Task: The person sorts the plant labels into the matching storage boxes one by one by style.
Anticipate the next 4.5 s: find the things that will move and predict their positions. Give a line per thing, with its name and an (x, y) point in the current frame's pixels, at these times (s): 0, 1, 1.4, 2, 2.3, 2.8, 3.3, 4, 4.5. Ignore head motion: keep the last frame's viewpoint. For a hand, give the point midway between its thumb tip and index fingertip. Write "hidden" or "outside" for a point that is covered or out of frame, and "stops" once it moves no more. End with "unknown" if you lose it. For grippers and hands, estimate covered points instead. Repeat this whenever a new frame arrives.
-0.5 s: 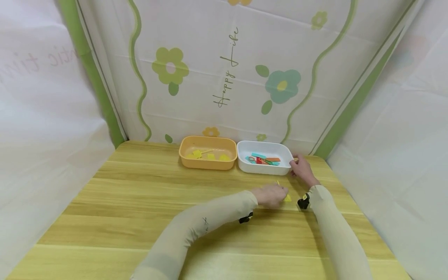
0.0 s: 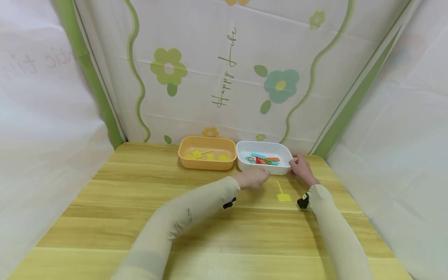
left hand: (266, 183) (225, 146) (214, 144) (215, 147) (221, 151) (240, 158) (263, 175) (281, 185) (282, 189)

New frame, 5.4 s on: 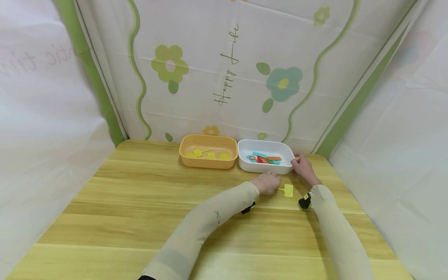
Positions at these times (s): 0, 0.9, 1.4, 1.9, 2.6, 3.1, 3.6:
yellow rectangular plant label: (288, 191) (286, 182) (281, 172) (259, 151) (232, 142) (226, 142) (221, 141)
left hand: (278, 188) (274, 184) (267, 174) (247, 157) (222, 151) (216, 151) (212, 149)

